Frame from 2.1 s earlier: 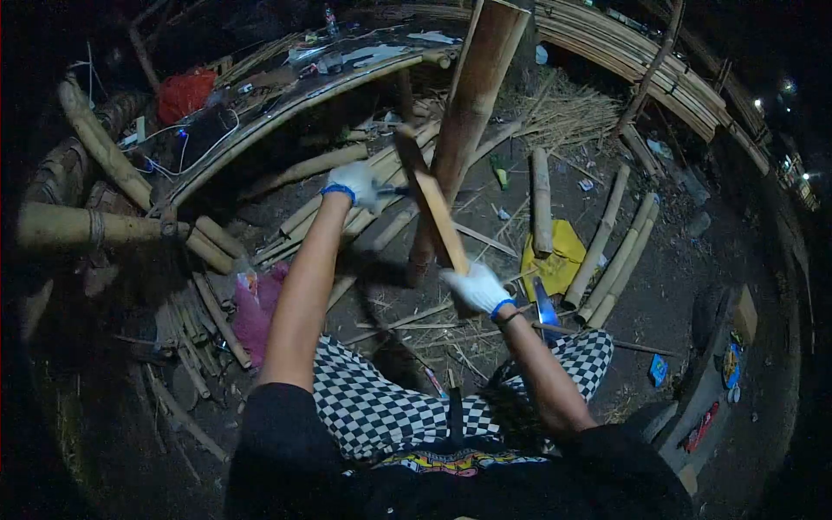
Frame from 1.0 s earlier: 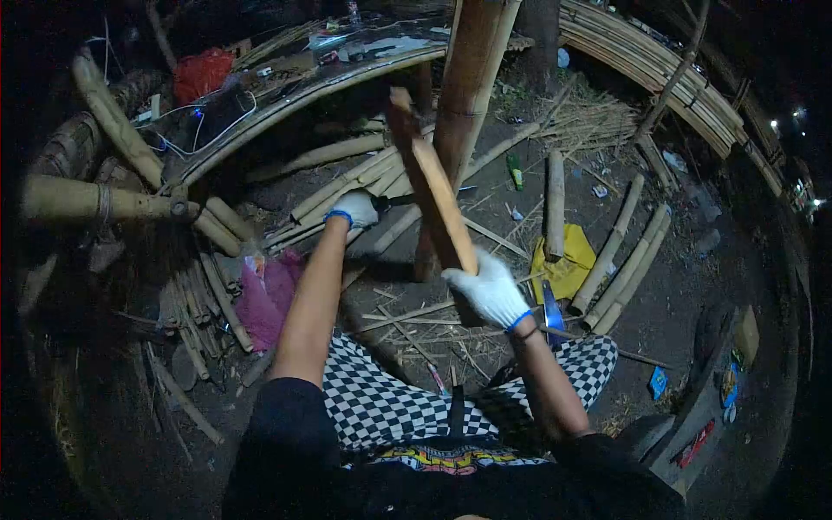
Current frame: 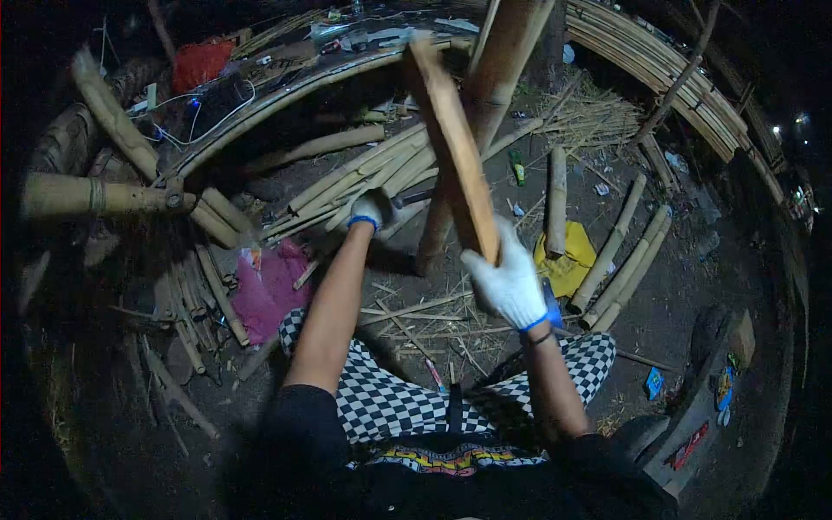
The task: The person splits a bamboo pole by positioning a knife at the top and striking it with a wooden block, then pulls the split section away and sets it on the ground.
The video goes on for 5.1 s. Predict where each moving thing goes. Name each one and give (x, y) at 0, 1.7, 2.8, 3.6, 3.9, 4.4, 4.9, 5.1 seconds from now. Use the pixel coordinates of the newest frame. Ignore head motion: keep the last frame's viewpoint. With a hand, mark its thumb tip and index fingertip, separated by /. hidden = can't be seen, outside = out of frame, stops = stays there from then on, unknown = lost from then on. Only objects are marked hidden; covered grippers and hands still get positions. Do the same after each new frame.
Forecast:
wooden block: (455, 156) (739, 202) (470, 227) (467, 228) (519, 205) (666, 207) (457, 220) (610, 118)
long thick bamboo pole: (486, 104) (450, 124) (439, 120) (431, 120) (447, 115) (491, 122) (499, 119) (481, 125)
left hand: (411, 210)/(388, 206) (392, 217)/(376, 211) (380, 207)/(366, 204) (375, 210)/(366, 202) (384, 222)/(368, 215) (403, 217)/(383, 208) (401, 225)/(387, 210) (401, 219)/(380, 206)
right hand: (470, 259)/(490, 223) (642, 191)/(666, 168) (475, 277)/(486, 266) (464, 284)/(469, 278) (482, 292)/(496, 278) (596, 223)/(560, 176) (460, 281)/(468, 281) (518, 199)/(527, 184)

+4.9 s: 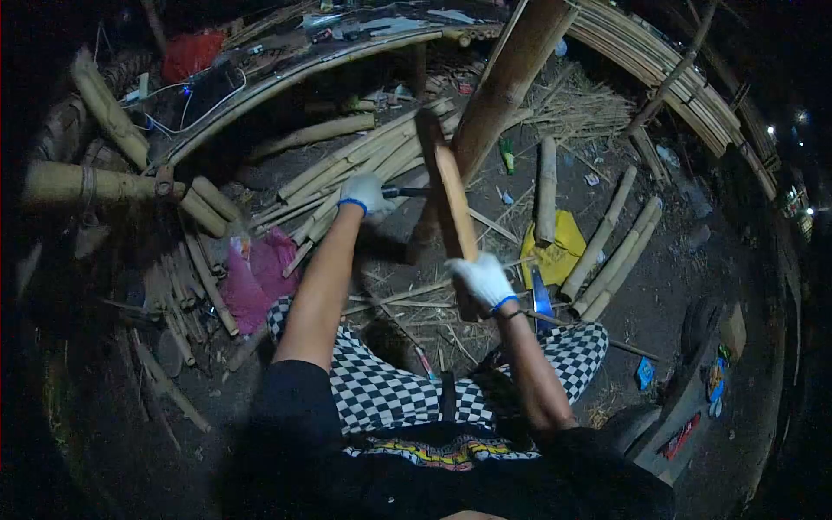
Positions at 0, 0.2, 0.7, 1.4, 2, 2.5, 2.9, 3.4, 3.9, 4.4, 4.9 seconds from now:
wooden block: (449, 205) (606, 103) (431, 228) (421, 229) (737, 224) (475, 238) (707, 176) (481, 200) (636, 220) (605, 103) (469, 225)
dark-handled knife: (416, 192) (414, 192) (400, 199) (397, 214) (405, 207) (405, 210) (401, 202) (398, 201) (398, 203) (394, 204) (401, 205)
long thick bamboo pole: (491, 107) (474, 112) (473, 107) (469, 109) (461, 117) (485, 115) (442, 119) (437, 119) (439, 117) (420, 120) (441, 109)
left hand: (392, 211)/(378, 196) (391, 205)/(370, 193) (394, 215)/(373, 190) (389, 232)/(376, 222) (389, 223)/(373, 219) (387, 218)/(377, 211) (388, 214)/(371, 215) (386, 212)/(370, 210) (384, 214)/(367, 214) (383, 217)/(362, 217) (380, 209)/(368, 207)
right hand: (451, 267)/(459, 267) (513, 181)/(521, 167) (434, 277)/(445, 280) (433, 286)/(444, 290) (686, 213)/(683, 183) (474, 285)/(484, 285) (674, 183)/(651, 148) (485, 261)/(488, 259) (528, 210)/(531, 197) (559, 180)/(570, 171) (462, 272)/(463, 278)

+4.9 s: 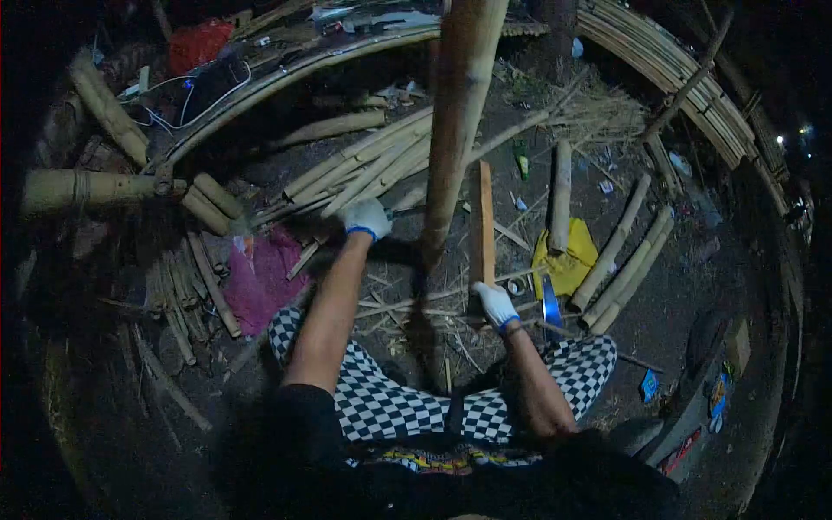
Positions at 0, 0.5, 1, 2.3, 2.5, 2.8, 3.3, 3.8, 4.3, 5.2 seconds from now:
wooden block: (482, 234) (699, 128) (453, 231) (647, 232) (440, 241) (444, 203) (645, 225) (662, 142) (475, 251) (478, 232)
dark-handled knife: (411, 211) (427, 201) (425, 212) (428, 219) (425, 224) (421, 230) (426, 227) (420, 222) (416, 225) (410, 216)
long thick bamboo pole: (456, 110) (487, 113) (508, 117) (507, 127) (507, 129) (495, 123) (494, 130) (477, 126) (486, 122) (443, 132)
left hand: (389, 215)/(376, 211) (404, 209)/(395, 205) (421, 234)/(425, 193) (413, 230)/(403, 221) (411, 235)/(405, 227) (411, 241)/(399, 236) (417, 240)/(399, 235) (406, 232)/(392, 221) (402, 226)/(393, 215) (393, 222)/(382, 215)
right hand: (473, 284)/(473, 289) (646, 180)/(653, 139) (457, 289)/(469, 288) (513, 220)/(520, 195) (455, 299)/(466, 292) (470, 292)/(482, 278) (539, 233)/(546, 219) (606, 202)/(615, 204) (474, 291)/(482, 292) (481, 285)/(490, 286)

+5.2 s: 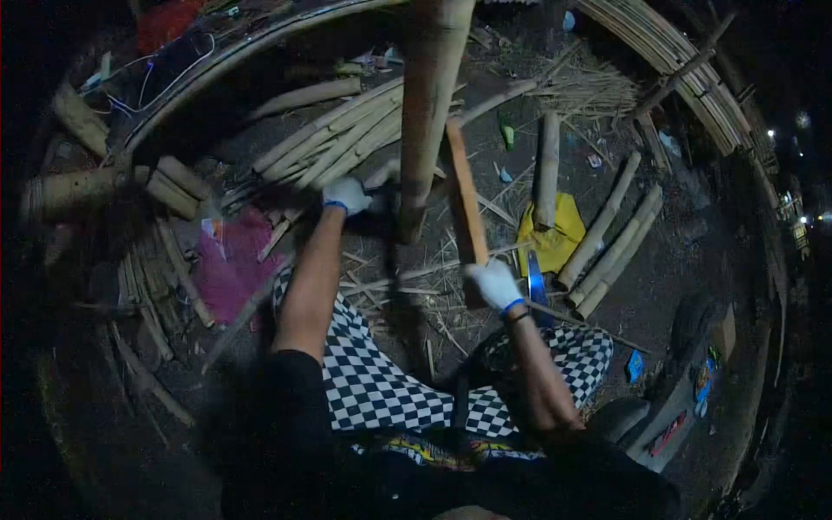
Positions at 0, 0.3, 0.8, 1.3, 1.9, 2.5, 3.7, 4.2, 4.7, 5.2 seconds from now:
wooden block: (464, 208) (767, 130) (448, 214) (757, 167) (491, 230) (511, 226) (435, 240) stops
dark-handled knife: (387, 190) (383, 188) (382, 195) (384, 192) (388, 194) (395, 193) (393, 200) (391, 203) stops
long thick bamboo pole: (425, 97) (410, 94) (415, 89) (413, 98) (413, 86) (438, 70) (451, 87) stops
left hand: (370, 197)/(357, 189) (367, 202)/(353, 195) (366, 207)/(352, 199) (366, 204)/(357, 197) (369, 211)/(359, 199) (387, 224)/(367, 211) (389, 217)/(373, 210) (388, 221)/(372, 212) (387, 223)/(373, 215) (380, 220)/(369, 210)
right hand: (468, 267)/(477, 267) (694, 140)/(699, 136) (449, 278)/(458, 282) (660, 146)/(665, 122) (497, 303)/(498, 305) (490, 269)/(487, 272) (445, 299)/(451, 292) (441, 302)/(447, 302) (449, 306)/(459, 304) (450, 306)/(458, 305)

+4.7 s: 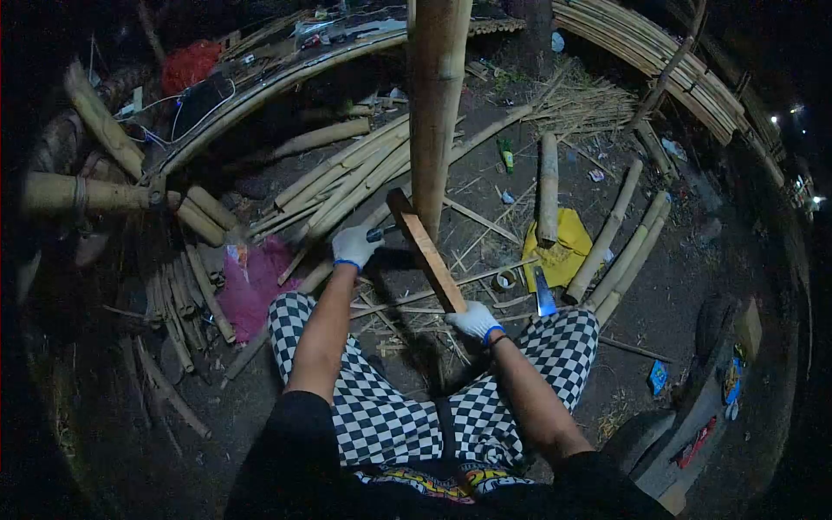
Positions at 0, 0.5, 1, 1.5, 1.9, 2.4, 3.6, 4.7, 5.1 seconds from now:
wooden block: (428, 257) (427, 255) (428, 257) (430, 259) (436, 255) (435, 254) (487, 127) (556, 101) (420, 235)
dark-handled knife: (389, 229) (389, 228) (389, 231) (392, 230) (398, 229) (397, 222) (404, 215) (399, 216) (395, 224)
long thick bamboo pole: (433, 114) (433, 114) (433, 113) (448, 117) (470, 117) (468, 125) (464, 154) (450, 129) (454, 127)
left hand: (383, 240)/(372, 235) (379, 239)/(369, 231) (377, 237)/(370, 234) (382, 242)/(372, 233) (391, 250)/(380, 229) (382, 225)/(365, 215) (384, 225)/(369, 218) (378, 233)/(362, 223) (385, 243)/(371, 228)
right hand: (444, 316)/(457, 316) (443, 315)/(454, 316) (446, 319)/(459, 317) (449, 318)/(457, 319) (448, 313)/(462, 314) (446, 311)/(460, 313) (463, 215)/(476, 215) (437, 184)/(443, 168) (428, 281)/(444, 287)

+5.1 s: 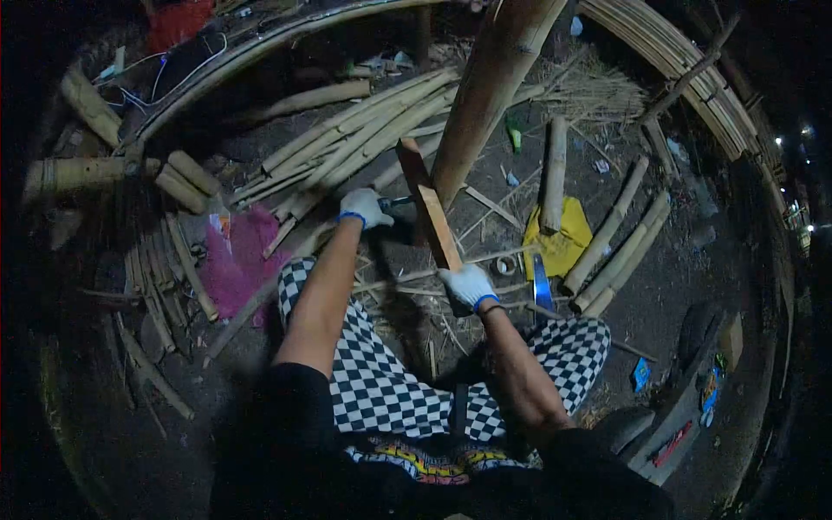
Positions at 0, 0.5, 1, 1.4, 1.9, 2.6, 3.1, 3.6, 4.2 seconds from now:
wooden block: (432, 218) (462, 173) (455, 106) (427, 220) (713, 196) (713, 134) (481, 217) (630, 180) (637, 112)
long thick bamboo pole: (477, 104) (500, 91) (493, 69) (478, 98) (476, 103) (469, 102) (458, 111) stops
right hand: (438, 270)/(452, 275) (447, 255)/(456, 252) (445, 206)/(465, 186) (438, 280)/(451, 281) (646, 183)/(621, 141) (646, 149)/(640, 143) (484, 260)/(492, 265) (551, 200)/(534, 187) (583, 151)/(578, 150)

